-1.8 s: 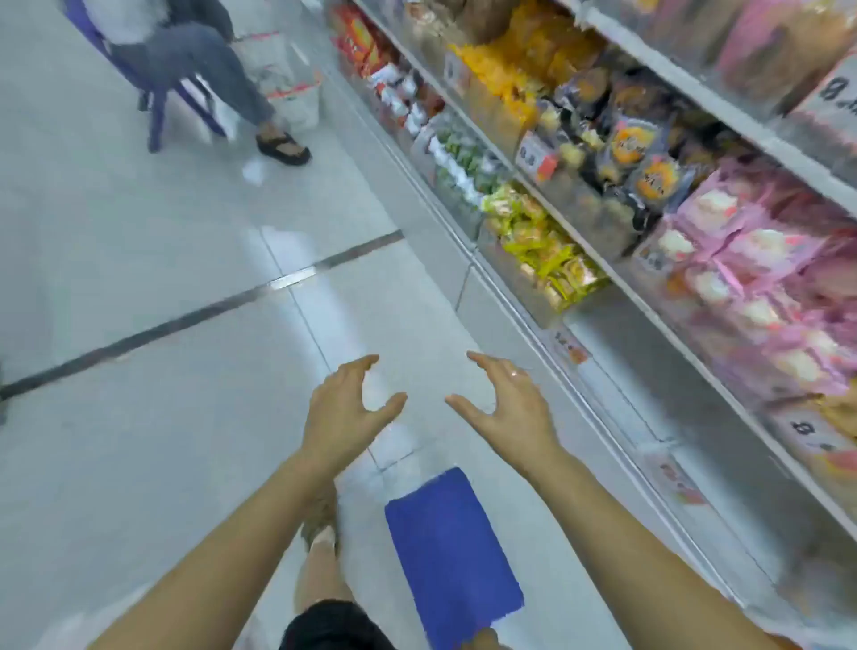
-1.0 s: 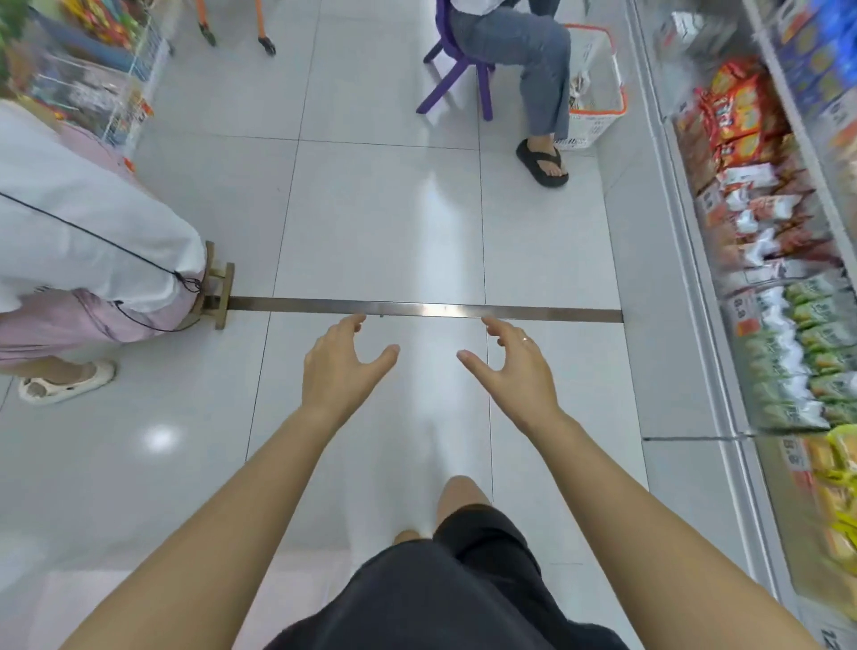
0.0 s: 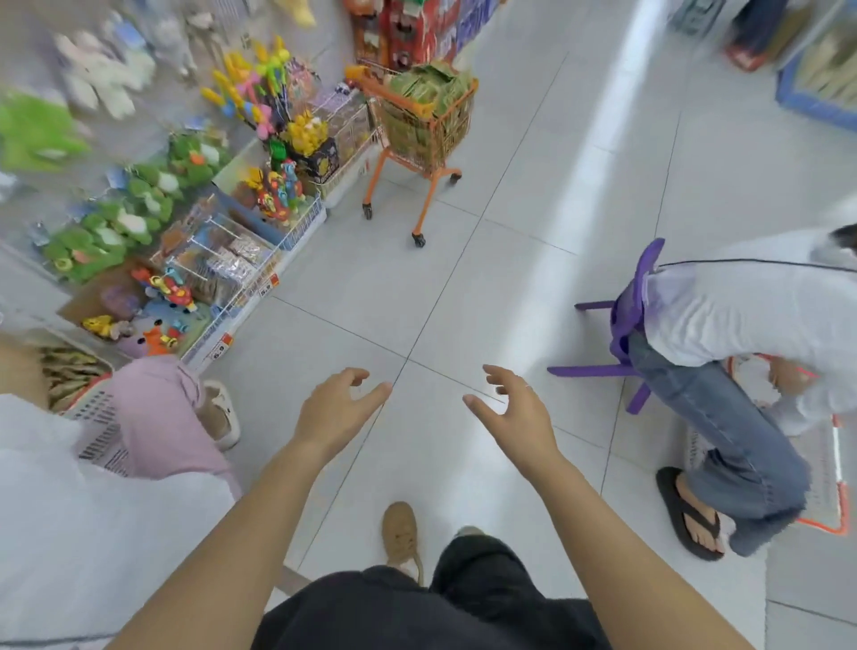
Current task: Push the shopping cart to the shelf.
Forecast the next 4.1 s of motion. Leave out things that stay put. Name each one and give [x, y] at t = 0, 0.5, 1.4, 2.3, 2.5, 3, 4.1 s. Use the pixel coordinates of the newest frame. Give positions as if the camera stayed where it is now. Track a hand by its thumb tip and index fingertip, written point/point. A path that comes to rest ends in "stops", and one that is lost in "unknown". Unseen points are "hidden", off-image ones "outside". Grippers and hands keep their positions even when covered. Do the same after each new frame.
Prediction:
small orange shopping cart: [418, 127] [418, 127] [419, 144] [451, 199] [462, 223] [471, 302] outside
left hand: [389, 383]/[371, 371] [402, 118]/[386, 122] [370, 49]/[366, 54] [396, 105]/[416, 94] [407, 119]/[434, 117] [431, 184]/[475, 193] [516, 538]/[587, 555]
right hand: [467, 394]/[483, 365] [448, 129]/[461, 123] [427, 96]/[444, 111] [412, 153]/[428, 158] [407, 157]/[426, 175] [400, 207]/[419, 247] [456, 571]/outside

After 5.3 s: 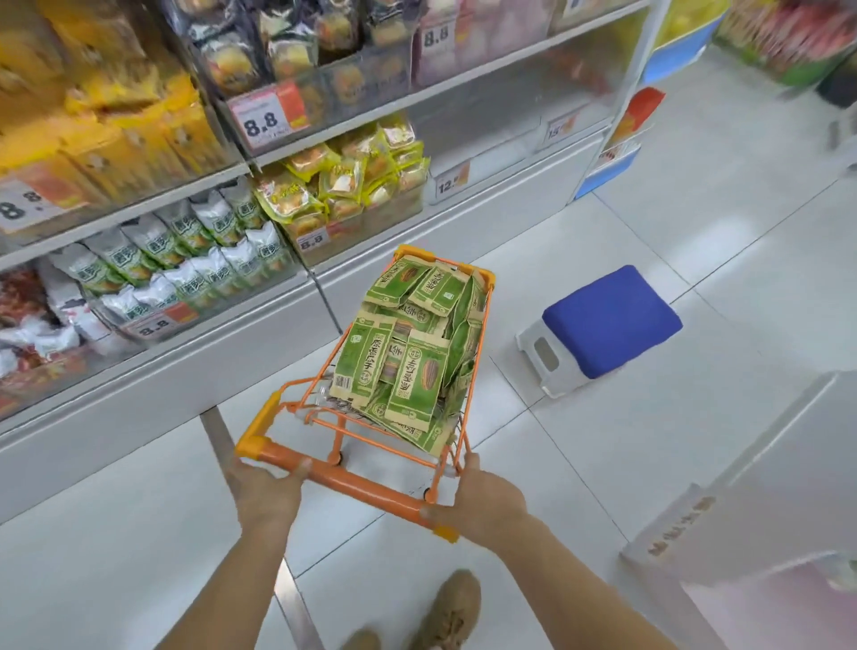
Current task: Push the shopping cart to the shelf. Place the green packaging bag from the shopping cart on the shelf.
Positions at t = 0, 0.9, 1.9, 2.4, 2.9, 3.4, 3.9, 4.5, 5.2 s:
small orange shopping cart: [395, 375] [459, 286] [493, 231] stops
green sunflower seed bag: [395, 281] [395, 281] [395, 281] [515, 149] [530, 115] [547, 124] [533, 114] [554, 148] [511, 126]
green sunflower seed bag: [439, 288] [439, 288] [439, 288] [439, 288] [439, 288] [439, 288] [542, 174] [522, 126] [524, 125]
left hand: [308, 461]/[256, 460] [428, 307]/[412, 311] [451, 206]/[427, 208] [498, 202]/[460, 173] [541, 153]/[508, 138] [555, 123]/[533, 119] [536, 174]/[514, 178] [498, 99]/[498, 105] [530, 123]/[509, 115]
right hand: [420, 505]/[463, 456] [602, 224]/[597, 232] [527, 142]/[503, 131] [524, 161]/[491, 150] [527, 108]/[517, 78] [559, 113]/[534, 120] [533, 112]/[532, 110] [538, 111]/[518, 129] [512, 124]/[503, 126]

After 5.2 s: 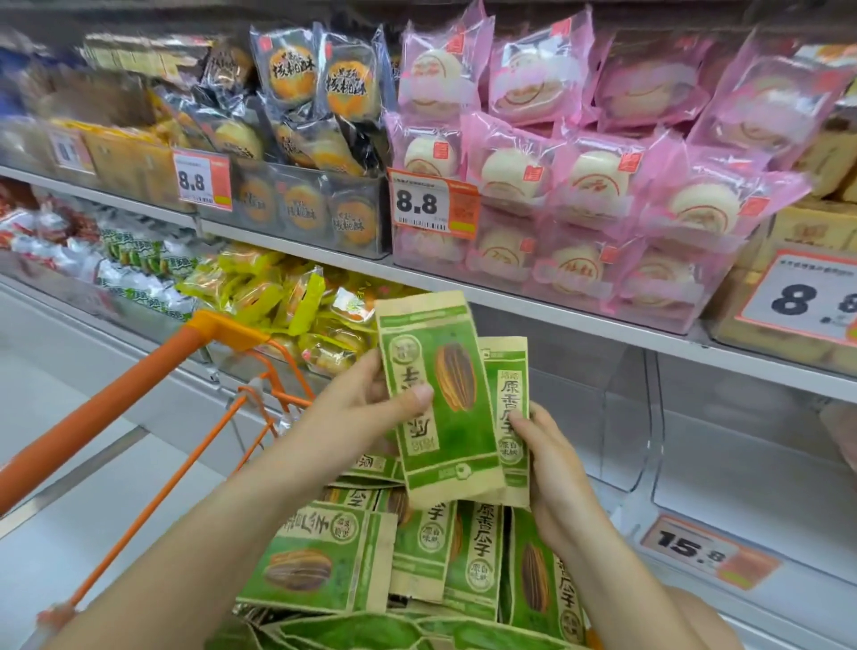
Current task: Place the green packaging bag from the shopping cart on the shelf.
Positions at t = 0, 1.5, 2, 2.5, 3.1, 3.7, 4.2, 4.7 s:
green sunflower seed bag: [506, 415] [525, 463] [473, 394] [489, 355] [470, 325] hidden hidden hidden
green sunflower seed bag: [439, 395] [482, 441] [512, 389] [478, 349] [462, 323] [460, 317] [447, 324] [447, 324]
left hand: [438, 396]/[432, 358] [472, 431]/[485, 425] [408, 373]/[391, 345] [394, 392]/[384, 400] [423, 404]/[425, 402] [419, 402]/[421, 408] [409, 411]/[410, 395] [379, 490]/[368, 411]
right hand: [506, 412]/[491, 403] [495, 429]/[479, 420] [502, 366]/[492, 378] [468, 344]/[478, 348] [450, 334]/[473, 327] [457, 317]/[485, 328] [438, 378]/[436, 368] [386, 487]/[373, 421]

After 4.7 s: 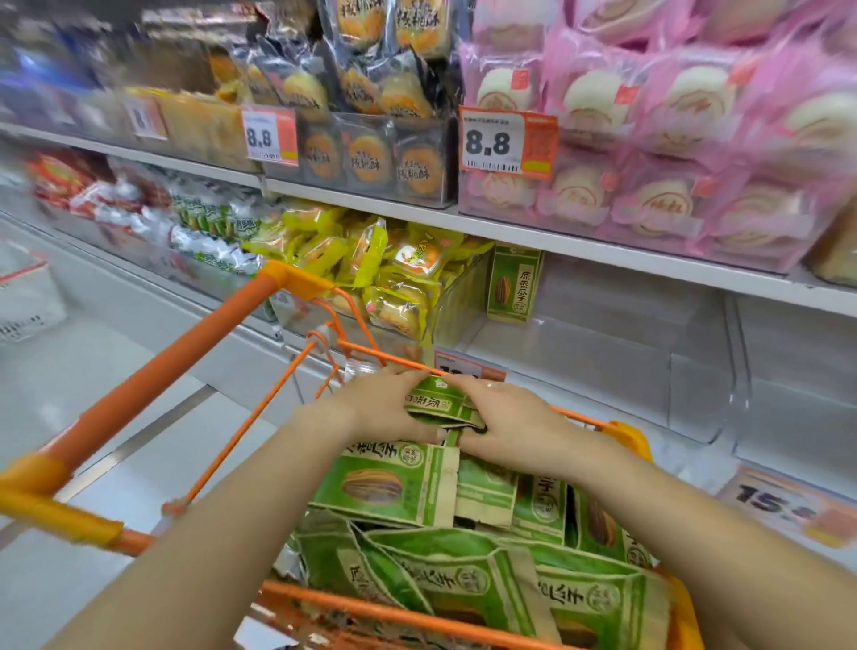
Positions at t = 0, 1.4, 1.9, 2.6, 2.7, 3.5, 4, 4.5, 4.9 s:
green sunflower seed bag: [435, 401] [527, 369] [539, 343] [557, 348] [549, 359] [550, 321] [523, 287] [516, 292] hidden
green sunflower seed bag: [386, 480] [394, 377] [495, 365] [476, 349] [473, 341] [533, 317] [501, 292] stops
left hand: [447, 431]/[432, 360] [404, 364]/[400, 355] [488, 352]/[457, 325] [469, 350]/[475, 357] [472, 331]/[484, 350] [488, 373]/[473, 341] [479, 368]/[475, 342] stops
right hand: [455, 429]/[439, 367] [542, 366]/[532, 363] [502, 391]/[521, 345] [580, 335]/[556, 331] [561, 346]/[539, 341] [540, 302]/[544, 312] [505, 288]/[524, 282] [500, 311]/[529, 282] [504, 294]/[536, 293]

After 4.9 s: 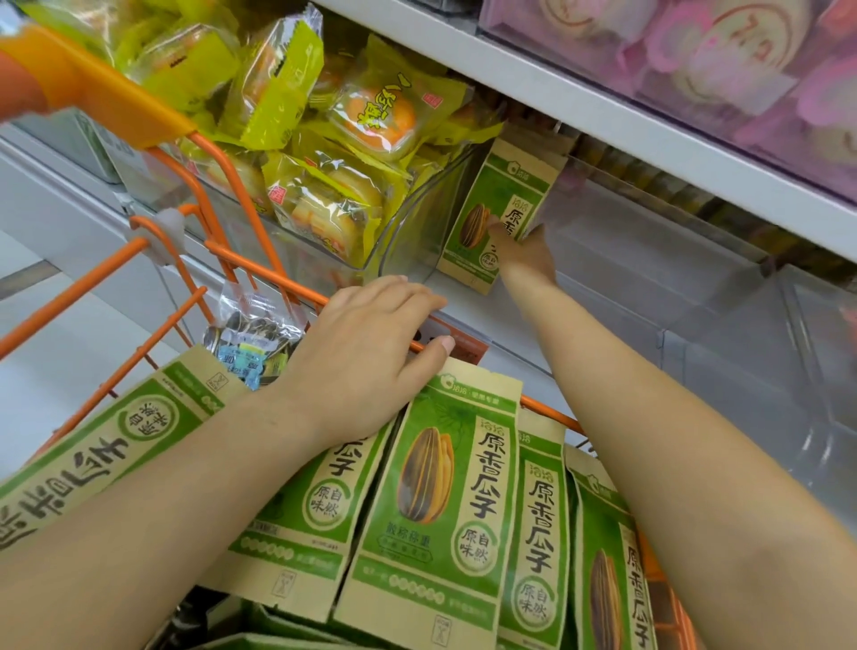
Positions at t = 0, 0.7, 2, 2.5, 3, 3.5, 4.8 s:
green sunflower seed bag: [498, 212] [520, 314] [520, 314] [520, 314] [520, 314] hidden hidden
green sunflower seed bag: [435, 503] [435, 503] [535, 400] [564, 411] [573, 291] [475, 282] [502, 230]
green sunflower seed bag: [311, 509] [311, 509] [384, 466] [561, 486] [576, 295] [470, 282] [478, 233]
left hand: [451, 334]/[450, 295] [329, 344]/[324, 343] [411, 485]/[400, 373] [669, 449]/[548, 270] [449, 363]/[419, 282] [428, 367]/[419, 279] [426, 363]/[413, 284]
right hand: [492, 215]/[531, 222] [524, 445]/[524, 482] [567, 417]/[559, 383] [570, 401]/[528, 382] [594, 272]/[575, 279] [496, 259]/[480, 284] [465, 246]/[521, 222]

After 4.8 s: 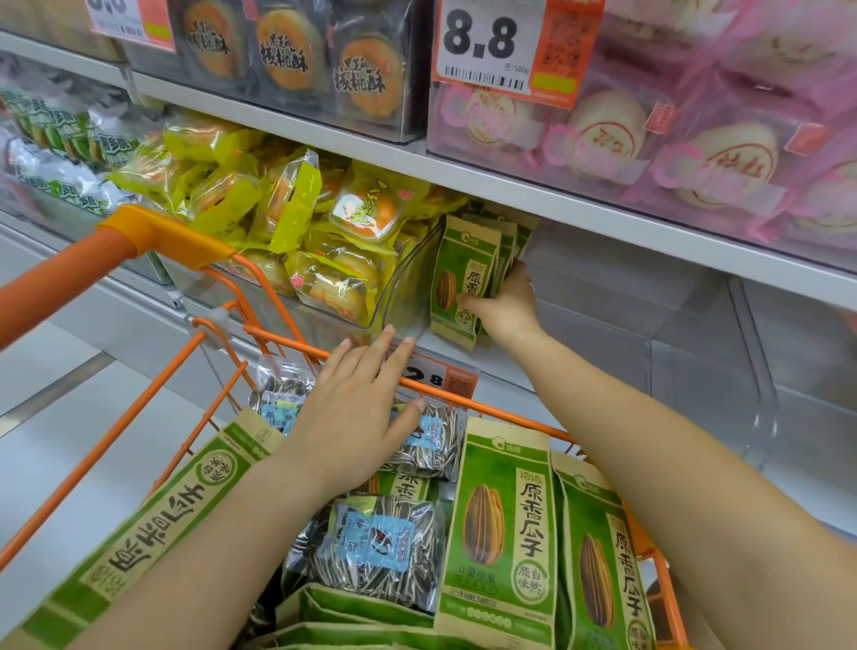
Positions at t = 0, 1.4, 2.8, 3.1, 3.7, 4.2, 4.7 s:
green sunflower seed bag: [463, 281] [464, 280] [514, 366] stops
green sunflower seed bag: [501, 533] [501, 533] [420, 493] [452, 431] [476, 399] [488, 360] [518, 351]
green sunflower seed bag: hidden hidden outside outside outside [470, 470] [489, 437]
left hand: [425, 396]/[411, 334] [425, 395]/[412, 334] outside/[269, 576] outside [204, 626]/[249, 560] [385, 477]/[439, 468] [436, 450]/[437, 380]
right hand: [454, 294]/[500, 266] [461, 273]/[483, 275] [507, 492]/[501, 548] [554, 448]/[527, 480] [582, 415]/[553, 440] [624, 517]/[508, 404] [540, 465]/[489, 422]

